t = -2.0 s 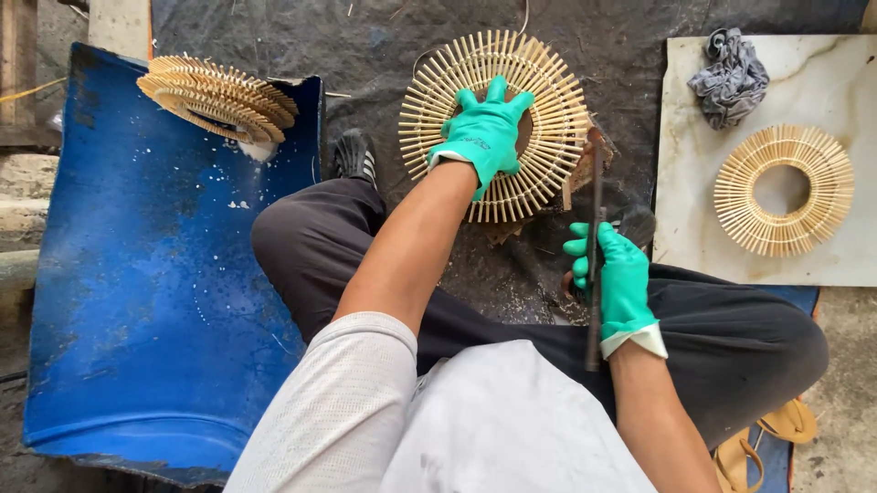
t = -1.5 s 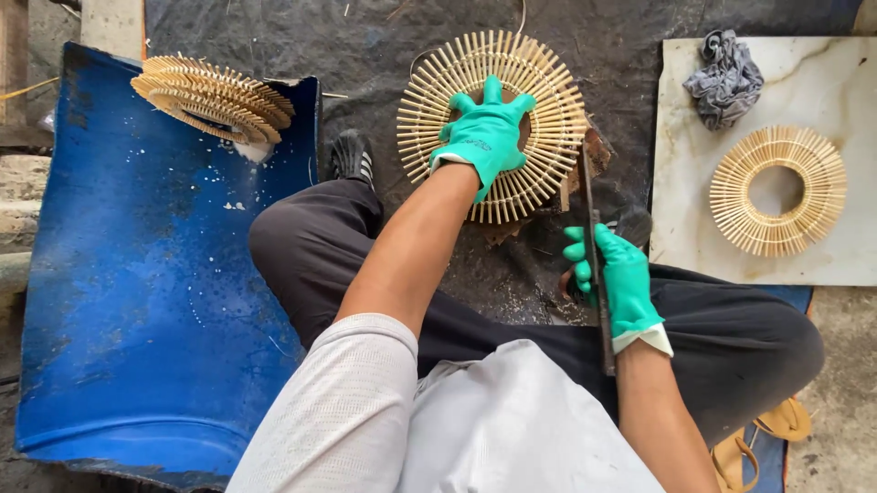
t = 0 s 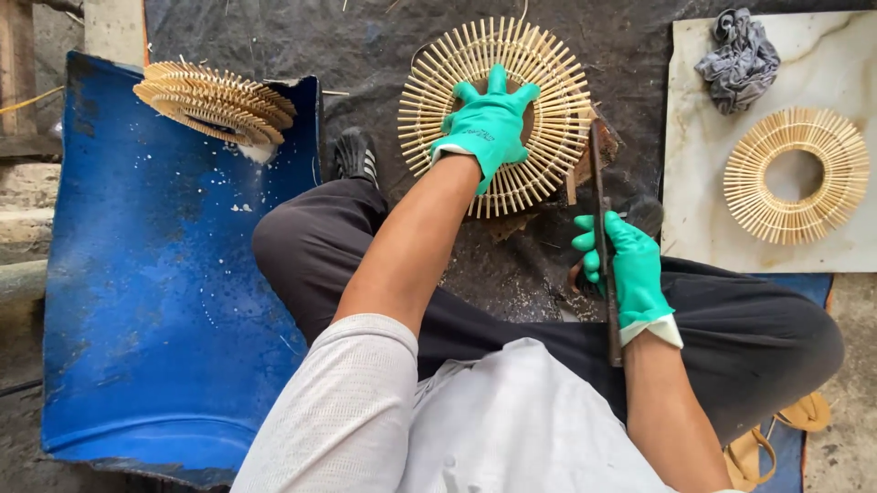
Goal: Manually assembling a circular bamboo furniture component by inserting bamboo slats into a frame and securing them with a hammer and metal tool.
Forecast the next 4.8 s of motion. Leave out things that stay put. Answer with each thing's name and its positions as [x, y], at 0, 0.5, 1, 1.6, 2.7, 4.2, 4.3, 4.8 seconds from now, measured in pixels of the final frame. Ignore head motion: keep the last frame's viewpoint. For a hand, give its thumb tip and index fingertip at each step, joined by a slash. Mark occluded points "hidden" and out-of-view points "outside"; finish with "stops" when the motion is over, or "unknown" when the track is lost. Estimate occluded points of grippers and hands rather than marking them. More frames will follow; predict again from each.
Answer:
left hand: [518, 162]/[537, 94] [505, 162]/[535, 84] [521, 157]/[542, 91] [511, 160]/[545, 84] [531, 157]/[548, 87] [527, 158]/[545, 81] [527, 158]/[545, 81] [532, 152]/[551, 94]
right hand: [607, 213]/[580, 222] [616, 209]/[586, 215] [620, 209]/[590, 216] [624, 206]/[593, 215] [628, 210]/[596, 217] [622, 210]/[589, 220] [619, 210]/[588, 221] [614, 212]/[582, 225]

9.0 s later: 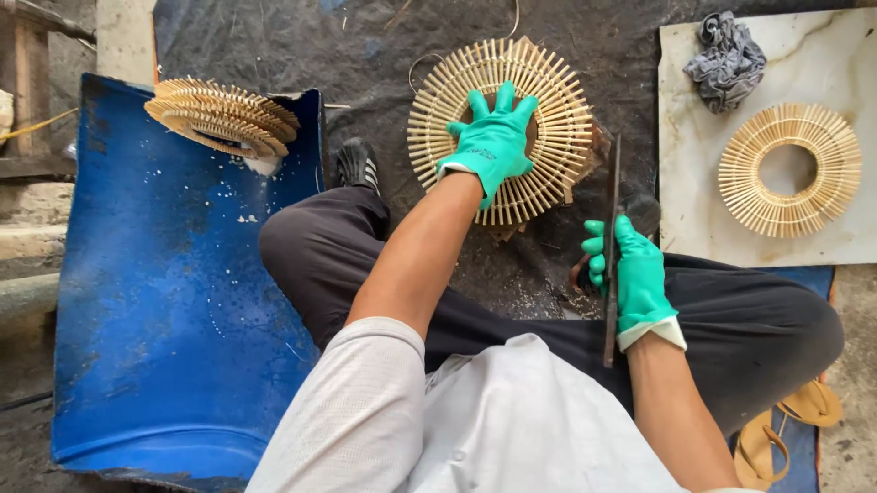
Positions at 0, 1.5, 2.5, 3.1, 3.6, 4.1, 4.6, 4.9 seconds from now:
left hand: [524, 169]/[531, 98] [521, 166]/[531, 103] [518, 166]/[528, 101] [518, 168]/[520, 86] [518, 165]/[525, 93] [512, 173]/[531, 96] [509, 172]/[513, 85] [502, 176]/[506, 89]

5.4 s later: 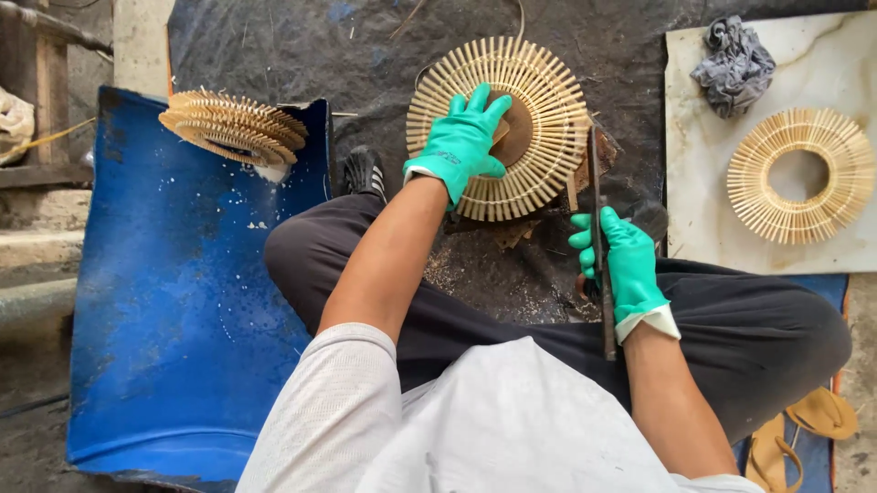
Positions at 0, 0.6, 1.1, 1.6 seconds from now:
bamboo slat ring: [497, 129] [507, 118] [525, 111] [528, 106]
long dark metal tool: [602, 244] [611, 235] [670, 86] [639, 60]
left hand: [497, 182]/[508, 100] [509, 150]/[488, 99] [466, 139]/[467, 134] [463, 145]/[463, 137]
right hand: [606, 206]/[577, 219] [619, 201]/[587, 210] [623, 107]/[625, 98] [569, 87]/[578, 62]

